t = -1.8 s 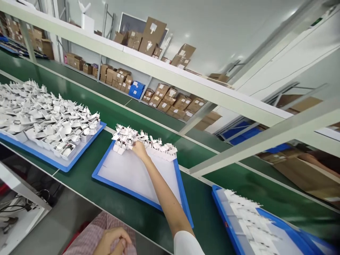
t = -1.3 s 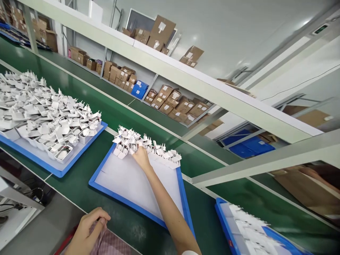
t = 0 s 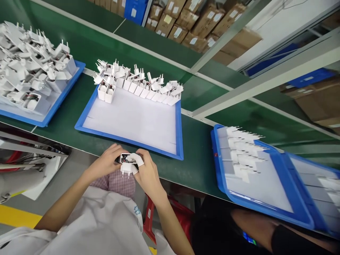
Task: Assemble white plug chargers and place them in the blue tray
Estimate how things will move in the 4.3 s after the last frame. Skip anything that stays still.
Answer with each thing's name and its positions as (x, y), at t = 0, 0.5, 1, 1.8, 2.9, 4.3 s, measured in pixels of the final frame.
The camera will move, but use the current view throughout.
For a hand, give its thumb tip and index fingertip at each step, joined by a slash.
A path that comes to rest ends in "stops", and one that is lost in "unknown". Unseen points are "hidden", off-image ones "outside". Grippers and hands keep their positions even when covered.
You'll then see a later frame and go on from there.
white plug charger: (127, 163) (128, 162) (127, 161) (127, 162) (138, 169) (125, 160)
left hand: (123, 161)/(128, 156) (123, 159)/(129, 156) (123, 159)/(129, 155) (122, 159)/(128, 157) (135, 176)/(133, 172) (124, 163)/(127, 157)
right hand: (135, 163)/(130, 156) (135, 161)/(132, 157) (134, 163)/(130, 157) (136, 163)/(127, 158) (139, 170)/(144, 166) (129, 165)/(124, 151)

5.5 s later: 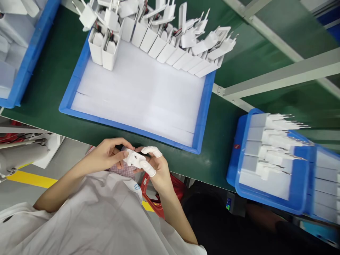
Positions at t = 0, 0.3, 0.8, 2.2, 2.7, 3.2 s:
white plug charger: (134, 159) (133, 158) (132, 158) (141, 156) (148, 163) (137, 156)
left hand: (131, 152)/(134, 151) (131, 152)/(132, 151) (128, 152)/(129, 148) (136, 148)/(143, 149) (139, 152)/(144, 159) (136, 146)/(136, 153)
right hand: (140, 161)/(142, 155) (136, 162)/(141, 160) (132, 164)/(134, 155) (137, 167)/(139, 155) (144, 169)/(143, 161) (138, 162)/(134, 156)

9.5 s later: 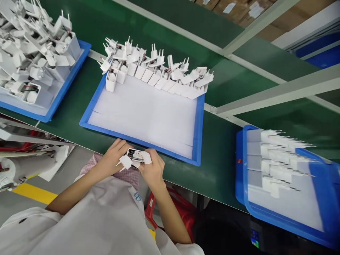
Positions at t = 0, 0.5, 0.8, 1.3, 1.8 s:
right hand: (137, 155)/(140, 153) (134, 157)/(137, 153) (134, 156)/(136, 151) (134, 157)/(133, 153) (157, 174)/(150, 168)

